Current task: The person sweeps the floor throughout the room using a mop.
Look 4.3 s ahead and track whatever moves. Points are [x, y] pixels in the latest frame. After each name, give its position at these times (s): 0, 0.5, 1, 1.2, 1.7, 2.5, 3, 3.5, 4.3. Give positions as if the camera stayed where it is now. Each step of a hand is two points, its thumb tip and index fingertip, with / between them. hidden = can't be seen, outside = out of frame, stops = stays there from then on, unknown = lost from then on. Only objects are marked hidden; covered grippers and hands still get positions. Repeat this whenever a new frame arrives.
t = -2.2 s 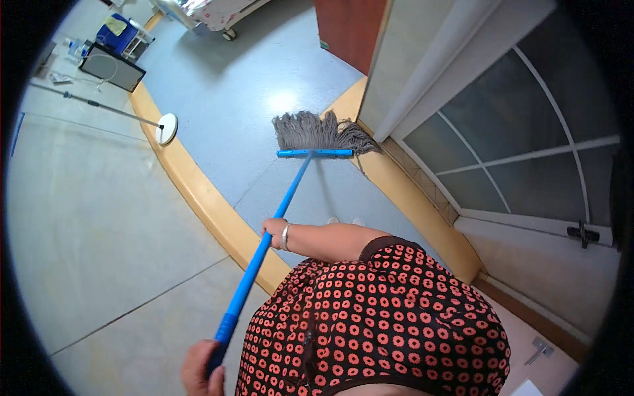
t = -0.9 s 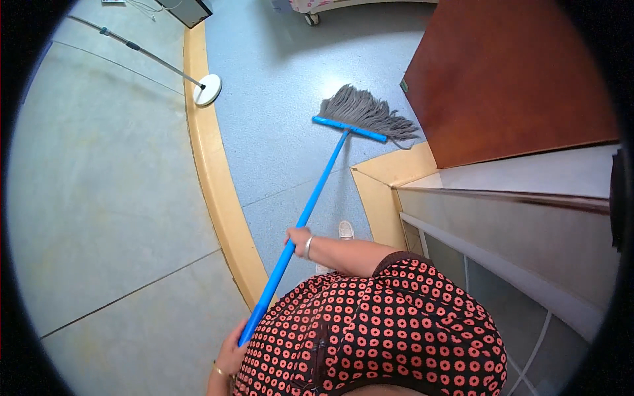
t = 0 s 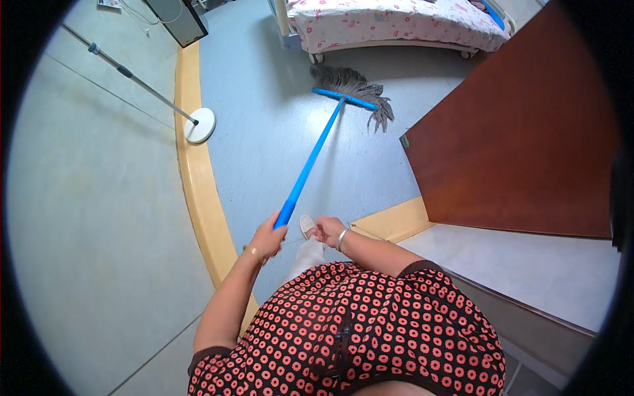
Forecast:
blue-handled mop with grey strings: [318, 148] [330, 160] [330, 180] [349, 165] [452, 135] [321, 153] [370, 128] [492, 105] [445, 95]
left hand: [286, 230]/[286, 216] [272, 281]/[269, 260] [226, 353]/[216, 341] [224, 316]/[217, 299] [364, 187]/[362, 171] [122, 245]/[124, 215] [179, 156]/[191, 130] [450, 105]/[449, 99] [320, 34]/[327, 34]
right hand: [317, 222]/[315, 223] [311, 214]/[308, 219] [287, 230]/[288, 230] [305, 195]/[305, 197] [417, 144]/[416, 147] [272, 174]/[273, 175] [321, 138]/[322, 140] [456, 108]/[455, 110] [380, 97]/[378, 100]

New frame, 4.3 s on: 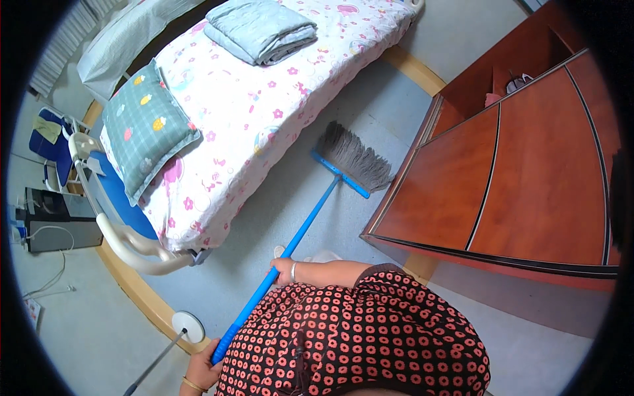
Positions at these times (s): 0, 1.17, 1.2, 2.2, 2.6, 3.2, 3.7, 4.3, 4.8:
blue-handled mop with grey strings: [310, 220] [401, 78] [399, 79] [268, 236] [249, 254] [293, 184] [259, 286] [222, 365] [143, 301]
left hand: [226, 359]/[220, 341] [382, 107]/[376, 104] [378, 112]/[373, 107] outside/[213, 392] outside [239, 295]/[232, 297] outside outside [179, 383]/[179, 380]
right hand: [270, 262]/[271, 263] [374, 140]/[370, 142] [373, 142]/[369, 143] [267, 267]/[266, 268] [249, 289]/[250, 288] [303, 197]/[305, 198] [285, 275]/[285, 276] [262, 371]/[265, 373] [175, 309]/[177, 310]

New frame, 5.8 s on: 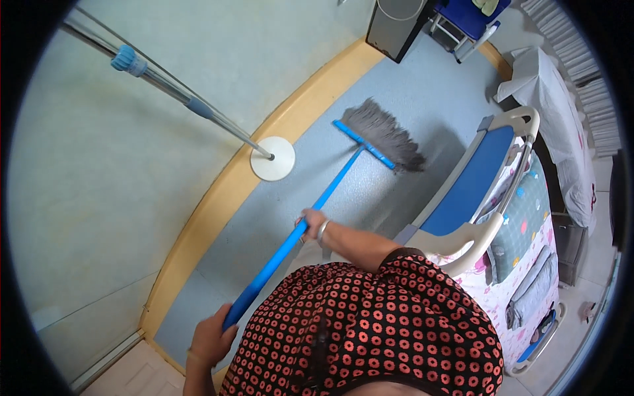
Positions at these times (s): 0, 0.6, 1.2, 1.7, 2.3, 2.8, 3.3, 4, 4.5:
blue-handled mop with grey strings: [333, 186] [302, 156] [382, 59] [383, 81] [418, 70] [449, 32] [452, 44] [482, 61] [495, 45]
left hand: [237, 327]/[230, 307] [209, 293]/[201, 281] [346, 105]/[338, 94] [282, 131]/[280, 110] [337, 72]/[336, 63] [418, 38]/[417, 38] [409, 27]/[402, 23] [459, 27]/[454, 26] [484, 43]/[478, 42]
right hand: [301, 211]/[301, 213] [271, 194]/[270, 196] [348, 87]/[347, 89] [333, 105]/[334, 108] [373, 85]/[372, 87] [419, 42]/[416, 42] [421, 48]/[419, 48] [451, 61]/[450, 62] [478, 45]/[477, 46]

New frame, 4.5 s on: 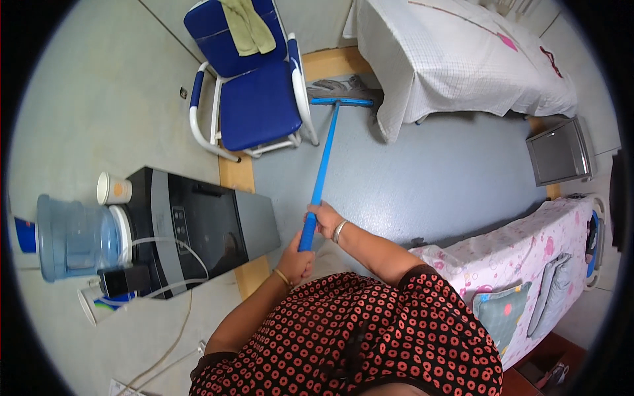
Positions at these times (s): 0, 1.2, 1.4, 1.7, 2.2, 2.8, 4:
blue-handled mop with grey strings: [326, 155] [337, 113] [365, 123] [410, 137] [447, 143] [491, 129] [502, 173]
left hand: [311, 255]/[304, 234] [207, 181]/[198, 195] [156, 117]/[149, 136] [227, 66]/[210, 79] [331, 137]/[323, 127] [438, 136]/[438, 125] [476, 84]/[479, 82]
right hand: [308, 206]/[309, 206] [293, 150]/[293, 154] [309, 146]/[307, 150] [352, 146]/[349, 148] [396, 157]/[396, 157] [452, 134]/[451, 135] [468, 172]/[466, 171]

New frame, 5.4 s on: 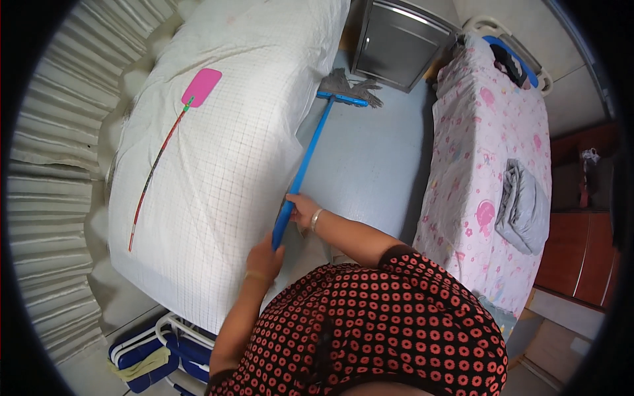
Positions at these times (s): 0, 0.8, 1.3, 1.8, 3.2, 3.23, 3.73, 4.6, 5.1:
blue-handled mop with grey strings: [313, 145] [302, 141] [354, 104] [431, 91] [437, 24] [437, 23] [465, 27] [470, 178] [412, 244]
left hand: [282, 247]/[274, 237] [224, 285]/[214, 262] [243, 191]/[235, 163] [372, 79]/[371, 66] outside outside outside [521, 39]/[526, 46] [473, 156]/[477, 169]
right hand: [287, 197]/[285, 201] [281, 179]/[278, 189] [313, 140]/[312, 143] [400, 108]/[401, 110] [413, 64]/[413, 65] [413, 62]/[413, 63] [427, 43]/[426, 43] [427, 171]/[427, 169] [381, 235]/[380, 234]

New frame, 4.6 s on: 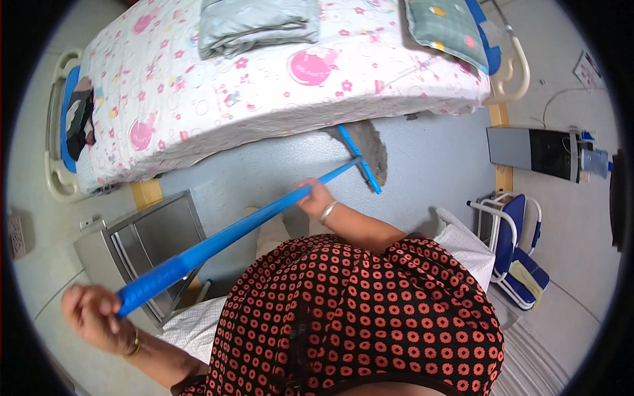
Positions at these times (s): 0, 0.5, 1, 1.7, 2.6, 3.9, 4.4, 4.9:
blue-handled mop with grey strings: [328, 177] [410, 186] [305, 190] [439, 194] [450, 208] [488, 210] [482, 232] [495, 230]
left hand: [86, 298]/[78, 281] [316, 213]/[326, 194] [112, 245]/[113, 229] [367, 213]/[366, 196] [399, 183]/[404, 166] [512, 149]/[513, 144] [499, 219]/[500, 215] [509, 194]/[510, 191]
right hand: [305, 180]/[305, 184] [383, 182]/[384, 184] [244, 204]/[246, 202] [400, 184]/[400, 185] [403, 187]/[404, 188] [461, 186]/[460, 186] [467, 233]/[466, 233] [470, 214]/[470, 214]

